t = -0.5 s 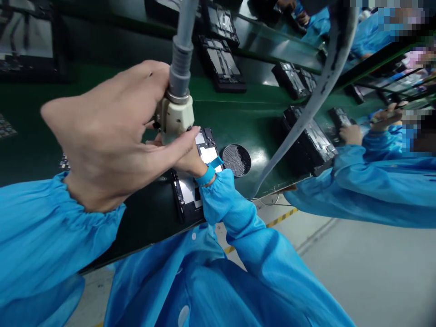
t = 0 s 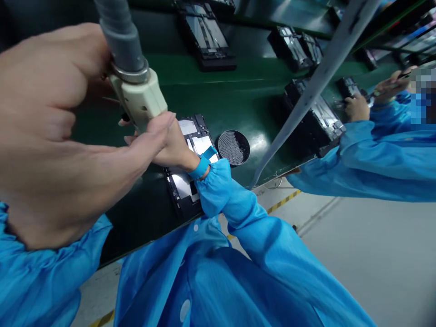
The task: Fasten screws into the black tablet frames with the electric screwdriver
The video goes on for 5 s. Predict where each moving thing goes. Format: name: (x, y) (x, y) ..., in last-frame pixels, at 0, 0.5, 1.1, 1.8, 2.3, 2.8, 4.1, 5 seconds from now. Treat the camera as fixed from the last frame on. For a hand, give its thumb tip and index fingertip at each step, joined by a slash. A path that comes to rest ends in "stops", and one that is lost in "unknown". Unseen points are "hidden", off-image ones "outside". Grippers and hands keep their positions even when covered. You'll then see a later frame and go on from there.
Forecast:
white electric screwdriver: (142, 100) (141, 99) (208, 96) (169, 126) (151, 120) (280, 98) hidden (144, 99)
black tablet frame: (191, 167) (191, 167) (142, 91) (72, 26) stops
black tablet frame: outside outside outside outside (46, 85) (181, 157) (182, 167) (182, 167)
right hand: (124, 142)/(125, 127) (123, 141)/(111, 122) (156, 130)/(171, 122) (155, 136)/(159, 131) (138, 141)/(155, 133) (241, 110)/(245, 111) unknown

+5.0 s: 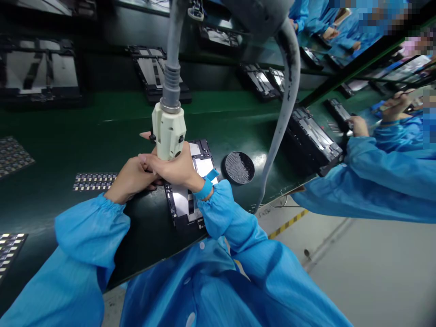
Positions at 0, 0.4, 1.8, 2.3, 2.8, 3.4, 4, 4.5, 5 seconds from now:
white electric screwdriver: (169, 131) (170, 131) (274, 140) (257, 137) (260, 137) (202, 120) (199, 122) (193, 125) (187, 132)
right hand: (137, 156)/(143, 144) (136, 157)/(142, 144) (247, 144)/(247, 137) (236, 145)/(237, 137) (238, 143)/(240, 137) (169, 138)/(174, 131) (162, 140)/(170, 133) (160, 144)/(166, 135) (158, 150)/(161, 139)

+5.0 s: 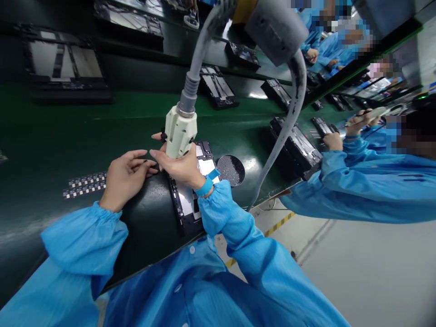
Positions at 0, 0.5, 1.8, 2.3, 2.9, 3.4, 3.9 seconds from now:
white electric screwdriver: (180, 133) (177, 132) (193, 150) (193, 143) (260, 133) (252, 140) (245, 139)
black tablet frame: hidden hidden hidden hidden (155, 174) (174, 178) (177, 178)
left hand: (152, 163)/(150, 153) (143, 172)/(143, 166) unknown
right hand: (149, 150)/(153, 139) (145, 153)/(155, 145) (180, 180)/(189, 158) (177, 160)/(188, 143) (238, 140)/(239, 133) (232, 144)/(235, 137) (229, 145)/(232, 139)

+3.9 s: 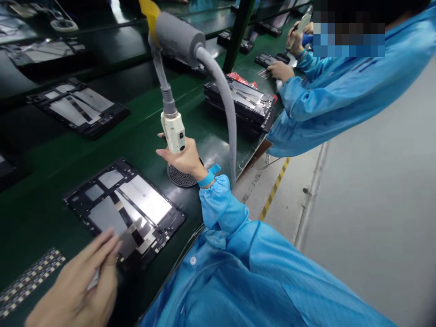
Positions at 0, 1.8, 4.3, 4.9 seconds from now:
white electric screwdriver: (174, 132) (34, 197) (165, 119) (33, 169)
left hand: (120, 247)/(115, 232) (89, 220)/(95, 212) unknown
right hand: (158, 149)/(162, 140) outside/(20, 226) (128, 150)/(137, 138) outside/(7, 201)

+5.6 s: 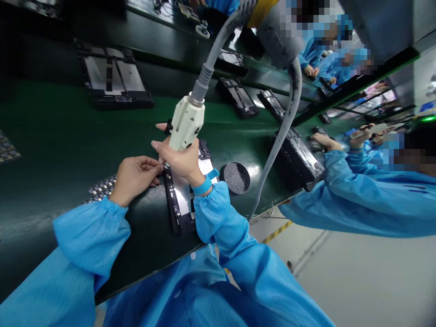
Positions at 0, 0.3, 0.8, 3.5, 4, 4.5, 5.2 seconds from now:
white electric screwdriver: (186, 124) (182, 127) (178, 129) (274, 157) (259, 154) (290, 150) (185, 129)
left hand: (166, 167)/(159, 169) (160, 164)/(157, 165) (140, 163)/(137, 159) unknown
right hand: (150, 139)/(155, 130) (149, 144)/(153, 135) (145, 149)/(154, 142) (253, 159)/(252, 150) (239, 160)/(242, 152) (250, 153)/(251, 144) (145, 151)/(151, 136)

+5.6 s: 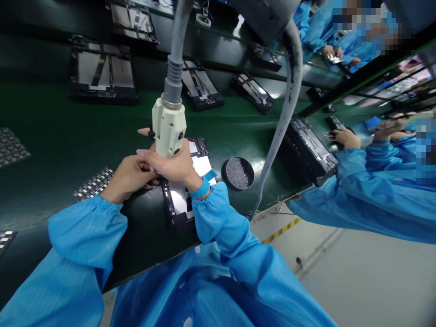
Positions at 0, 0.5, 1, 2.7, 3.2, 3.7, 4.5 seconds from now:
white electric screwdriver: (169, 127) (161, 136) (166, 139) (262, 147) (286, 141) (184, 125) (175, 122)
narrow strip of small metal parts: (94, 184) (94, 184) (94, 184) hidden hidden (107, 189) (107, 189)
right hand: (132, 151)/(139, 134) (131, 161)/(143, 156) (131, 165)/(145, 161) (243, 152)/(242, 145) (242, 147)/(243, 139) (159, 142)/(164, 138) (139, 138)/(145, 128)

